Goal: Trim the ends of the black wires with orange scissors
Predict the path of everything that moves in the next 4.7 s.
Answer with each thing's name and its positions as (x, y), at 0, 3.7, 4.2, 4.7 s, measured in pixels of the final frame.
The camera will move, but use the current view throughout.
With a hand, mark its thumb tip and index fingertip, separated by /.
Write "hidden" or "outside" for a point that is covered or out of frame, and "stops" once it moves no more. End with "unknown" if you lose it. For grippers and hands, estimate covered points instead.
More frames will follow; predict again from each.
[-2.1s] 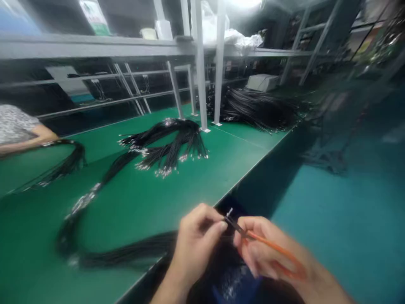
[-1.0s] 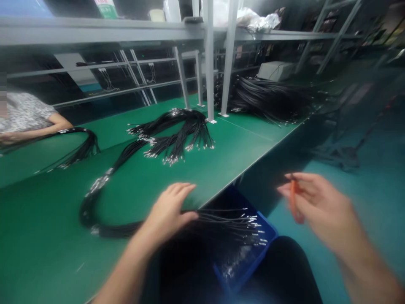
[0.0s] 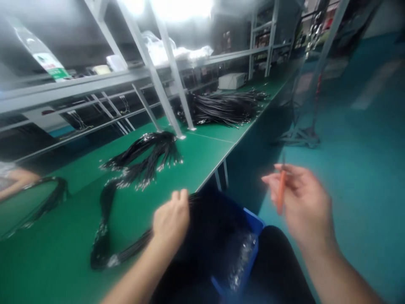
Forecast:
orange-handled scissors: (281, 187) (163, 204) (170, 194) (176, 184)
bundle of black wires: (101, 236) hidden outside outside
bundle of black wires: (152, 162) (152, 162) (156, 153) (92, 190)
right hand: (266, 176)/(272, 167) (154, 214)/(159, 209) unknown

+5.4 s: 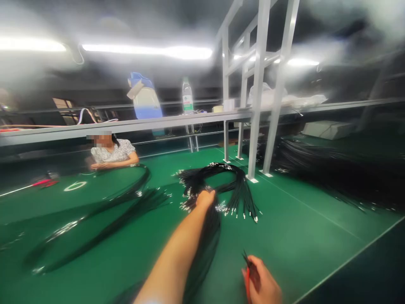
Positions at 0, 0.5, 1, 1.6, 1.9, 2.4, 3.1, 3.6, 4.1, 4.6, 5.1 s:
orange-handled scissors: (247, 277) (246, 276) outside hidden hidden outside outside (316, 244) (314, 235) (328, 247) (328, 247)
bundle of black wires: (212, 211) (205, 189) (238, 158) (269, 230) (294, 214) (276, 215) (295, 259) (293, 254) (291, 253) (290, 255) (293, 258)
left hand: (213, 195)/(209, 193) (208, 165)/(210, 168) (246, 161)/(243, 165) (273, 244)/(261, 224) (282, 231)/(271, 215) (284, 217)/(277, 208) (295, 294)/(287, 291) (270, 283)/(264, 285) (265, 278)/(256, 277) (272, 299)/(271, 275) outside/(283, 291)
right hand: (245, 269)/(246, 259) (246, 268)/(244, 259) (265, 267)/(273, 245) outside outside outside (314, 288)/(312, 277) (307, 240)/(310, 230) (309, 237)/(310, 229) (296, 244)/(288, 232) outside

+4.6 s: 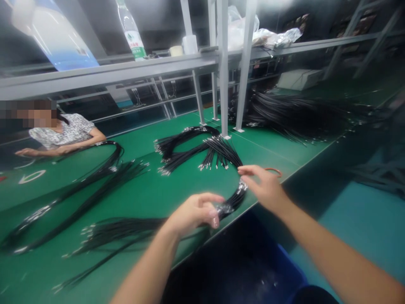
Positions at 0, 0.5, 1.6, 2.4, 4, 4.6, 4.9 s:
left hand: (219, 215)/(223, 202) (227, 222)/(230, 209) (223, 230)/(225, 233) (223, 241)/(228, 242) (209, 227)/(213, 228) (217, 232)/(214, 216) (214, 229)/(216, 220)
right hand: (246, 178)/(242, 172) (229, 232)/(222, 229) (233, 265)/(236, 249) (235, 246)/(239, 246) (232, 257)/(234, 261) (235, 213)/(237, 219) (235, 206)/(233, 213)

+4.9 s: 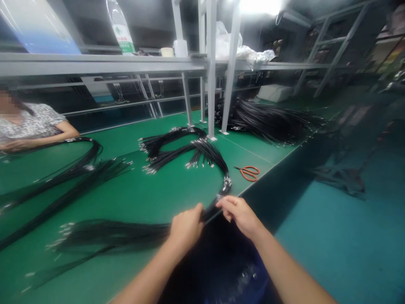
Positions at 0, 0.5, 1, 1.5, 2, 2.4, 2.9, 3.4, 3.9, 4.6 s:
left hand: (199, 224)/(202, 215) (199, 225)/(202, 219) (210, 215)/(219, 203) (209, 209)/(217, 199) (207, 212)/(218, 202) (210, 218)/(221, 205) (213, 200)/(214, 200) (206, 188)/(206, 190) (214, 205)/(221, 205) (205, 192)/(209, 193)
right hand: (220, 199)/(218, 207) (218, 199)/(215, 201) (217, 202)/(214, 200) (220, 206)/(218, 205) (214, 194)/(216, 197) (219, 211)/(215, 202) stops

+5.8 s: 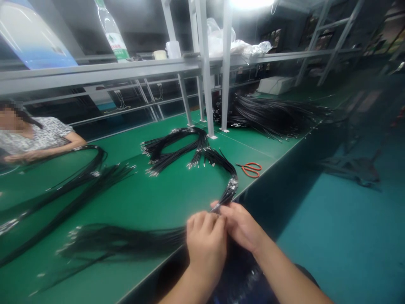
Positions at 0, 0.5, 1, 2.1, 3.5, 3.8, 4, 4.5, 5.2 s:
bundle of black wires: (232, 183) (232, 182) (231, 179) (208, 152) (110, 269) (103, 265) (110, 257) (106, 258) (109, 254)
left hand: (222, 224)/(225, 224) (207, 225)/(206, 226) (207, 235)/(212, 221) (112, 86)/(120, 96) (193, 239)/(185, 227) (184, 224)/(184, 223) (184, 223)/(185, 220) (181, 220)/(182, 215) (215, 227)/(216, 227)
right hand: (221, 209)/(216, 206) (215, 204)/(214, 206) (210, 188)/(220, 199) (303, 169)/(305, 164) unknown

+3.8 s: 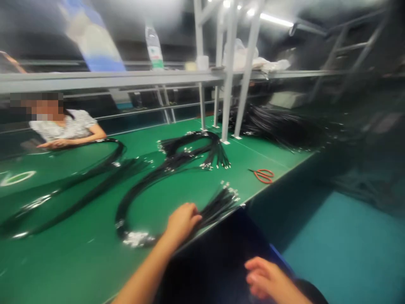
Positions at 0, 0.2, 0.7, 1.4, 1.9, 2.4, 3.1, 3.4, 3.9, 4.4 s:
bundle of black wires: (130, 237) (136, 232) (133, 231) (137, 227) (145, 230) (143, 230) (143, 229) (146, 227) (145, 230) (147, 231)
left hand: (200, 214)/(199, 214) (200, 213)/(200, 211) (197, 211)/(197, 207) (229, 222)/(230, 222) (248, 229)/(246, 228) (205, 205)/(205, 206) (201, 201)/(201, 204) (219, 212)/(219, 213) (240, 234)/(242, 237) (248, 232)/(252, 232)
right hand: (252, 275)/(248, 272) (233, 246)/(224, 233) (215, 248)/(208, 225) (247, 196)/(240, 190) (227, 207)/(219, 194) (218, 216)/(213, 199) (211, 223)/(211, 201) (251, 200)/(246, 194) (219, 206)/(213, 190) (221, 204)/(218, 190)

